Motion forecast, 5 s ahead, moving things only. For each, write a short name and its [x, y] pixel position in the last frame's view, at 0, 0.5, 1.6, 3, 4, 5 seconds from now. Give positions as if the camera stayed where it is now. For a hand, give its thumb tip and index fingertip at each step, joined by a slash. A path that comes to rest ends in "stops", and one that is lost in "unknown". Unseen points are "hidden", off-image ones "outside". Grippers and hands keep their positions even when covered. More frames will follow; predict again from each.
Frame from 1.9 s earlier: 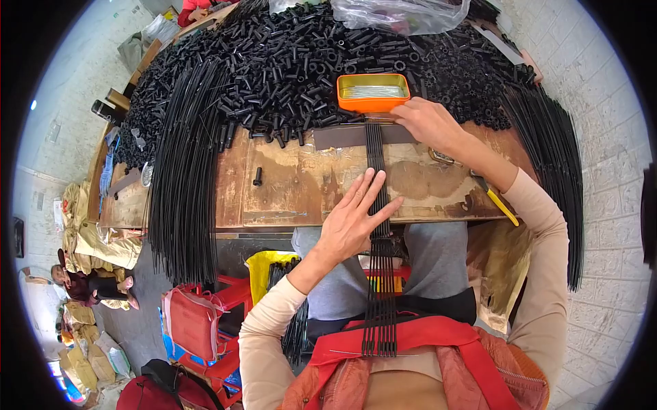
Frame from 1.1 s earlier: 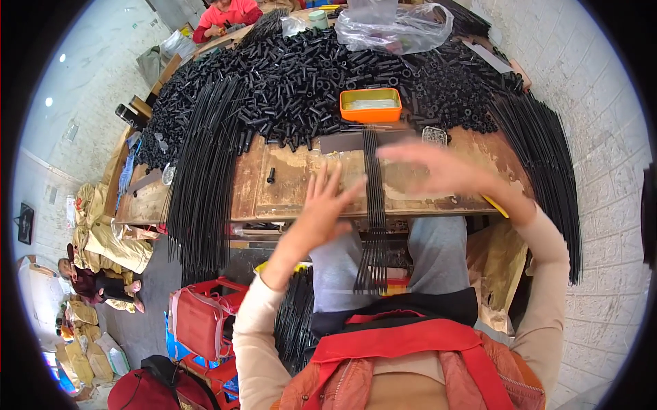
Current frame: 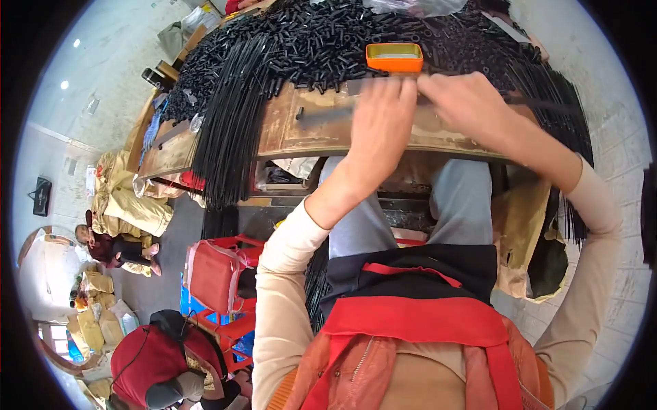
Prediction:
bundle of black umbrella ribs: [423, 102] [437, 115] [419, 152] [416, 206] [411, 206] [411, 205]
small black plastic notch piece: [300, 114] [300, 114] [300, 114] [377, 92] [380, 155] [380, 150]
black plastic umbrella runner: hidden hidden hidden [337, 118] [355, 168] [350, 164]
left hand: [396, 100]/[411, 80] [428, 181]/[425, 179] [283, 86]/[277, 86] [379, 116]/[383, 123] [375, 158]/[381, 156] [376, 157]/[377, 148]
right hand: [440, 107]/[435, 93] [436, 106]/[429, 136] [410, 152]/[410, 155] [404, 192]/[401, 195] stops

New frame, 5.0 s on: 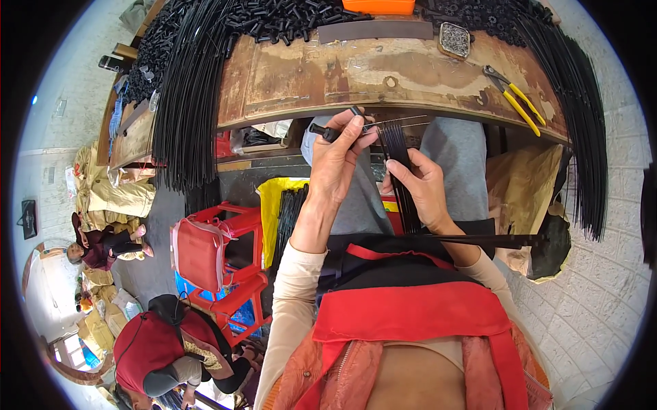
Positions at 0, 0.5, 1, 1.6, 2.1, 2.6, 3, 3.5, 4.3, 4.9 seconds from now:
small black plastic notch piece: [359, 117] [366, 120] [366, 120] [369, 119] [371, 120] [373, 121] [372, 121] [373, 122] [377, 128] hidden
black plastic umbrella runner: [324, 132] [330, 134] [328, 134] [331, 141] [333, 138] [336, 137] [339, 138] [342, 144] [351, 149] [365, 100]
left hand: [356, 122]/[358, 109] [362, 125]/[364, 116] [359, 123]/[363, 115] [368, 137]/[359, 132] [373, 135]/[365, 116] [374, 134]/[370, 116] [371, 134]/[375, 118] [371, 136]/[375, 118] [376, 138]/[392, 132] [399, 98]/[412, 100]
right hand: [391, 163]/[389, 165] [391, 163]/[389, 165] [388, 163]/[386, 163] [387, 163]/[384, 158] [392, 156]/[387, 152] [392, 156]/[388, 152] [393, 158]/[386, 153] [392, 162]/[385, 156] [397, 164]/[386, 155] [394, 164]/[381, 143]

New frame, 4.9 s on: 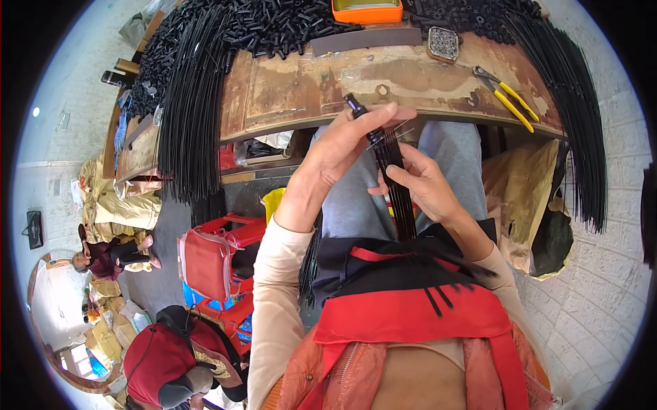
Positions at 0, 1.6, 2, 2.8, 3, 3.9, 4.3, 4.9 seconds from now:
bundle of black umbrella ribs: [396, 184] [397, 185] [397, 186] [396, 185] [395, 186] [369, 171] [358, 168] [349, 174]
black plastic umbrella runner: [357, 109] [367, 110] [364, 112] [364, 111] [363, 112] [337, 111] [328, 114] [317, 123]
left hand: [389, 105]/[403, 106] [366, 115]/[371, 107] [364, 119]/[362, 108] [365, 139]/[347, 115] [368, 139]/[356, 110] [346, 147]/[344, 123] [340, 148]/[337, 121] [326, 153]/[331, 129]
right hand: [389, 169]/[376, 150] [390, 163]/[378, 148] [389, 161]/[376, 144] [387, 162]/[375, 146] [388, 161]/[373, 149] [368, 164]/[371, 157] [364, 160]/[359, 157] [361, 162]/[360, 161]

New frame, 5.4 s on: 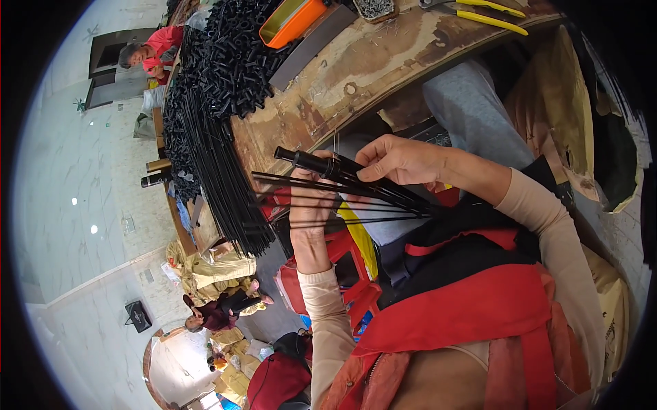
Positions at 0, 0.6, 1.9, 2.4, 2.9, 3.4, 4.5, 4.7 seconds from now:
bundle of black umbrella ribs: [359, 192] [337, 179] [352, 196] [346, 197] [349, 181] [385, 170] [392, 198] [389, 184]
yellow-handled pliers: [474, 9] [474, 9] [474, 9] [474, 9] [474, 9] outside [487, 198] [463, 164]
black plastic umbrella runner: [305, 161] [296, 138] [304, 158] [306, 167] [318, 161] [370, 137] [392, 166] [377, 145]
left hand: [333, 181]/[327, 153] [344, 161]/[322, 148] [349, 168]/[340, 157] [346, 176]/[351, 165] [358, 168]/[373, 163] [416, 164]/[407, 141] [442, 212]/[435, 155] [423, 181]/[420, 145]
right hand: [363, 176]/[355, 177] [354, 173]/[350, 166] [359, 177]/[348, 154] [360, 179]/[343, 178] [386, 188]/[381, 184] [473, 13]/outside [489, 229]/[483, 185] [480, 176]/[476, 140]

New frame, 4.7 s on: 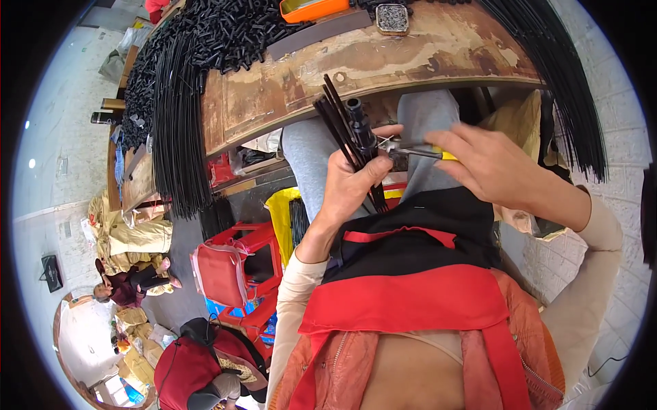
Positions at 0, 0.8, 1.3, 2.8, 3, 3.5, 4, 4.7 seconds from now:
bundle of black umbrella ribs: [358, 159] [350, 152] [349, 148] [343, 152] [343, 151] [344, 152] [343, 151] [351, 142]
yellow-handled pliers: [433, 153] [421, 143] [420, 145] [411, 152] [416, 143] [416, 131] [409, 135] [418, 129]
black plastic umbrella runner: [359, 123] [349, 113] [347, 113] [337, 116] [337, 114] [339, 118] [340, 118] [349, 106]
left hand: [391, 163]/[395, 134] [377, 150]/[388, 124] [375, 150]/[386, 137] [363, 143]/[365, 130] [364, 145]/[362, 143] [367, 145]/[364, 159] [367, 148]/[366, 155] [376, 139]/[372, 142]
right hand: [444, 166]/[448, 137] [440, 159]/[432, 122] [433, 173]/[430, 148] [412, 170]/[401, 150] [431, 152]/[399, 120] [434, 129]/[403, 97] [427, 136]/[396, 99] [442, 145]/[419, 104]

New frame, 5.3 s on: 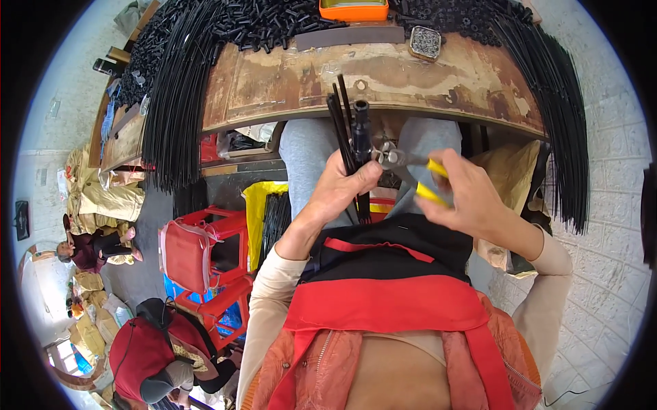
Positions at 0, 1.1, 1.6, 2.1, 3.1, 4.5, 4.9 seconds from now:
bundle of black umbrella ribs: [354, 159] [358, 166] [355, 164] [355, 166] [352, 130] [343, 156] [359, 161]
yellow-handled pliers: [423, 174] [428, 182] [431, 195] [421, 190] [433, 45] [430, 127] [440, 152]
black plastic umbrella runner: [361, 127] [375, 137] [372, 137] [372, 139] [355, 103] [350, 124] [373, 132]
left hand: [377, 168]/[373, 162] [389, 172]/[399, 158] [389, 181]/[400, 156] [390, 178]/[394, 160] [373, 120]/[376, 113] [351, 148]/[373, 126] [364, 155]/[394, 138]
right hand: [424, 192]/[431, 156] [430, 203]/[430, 201] [439, 242]/[418, 205] [420, 205]/[414, 188] [444, 52]/[439, 44] [393, 150]/[392, 141] [398, 166]/[398, 152]

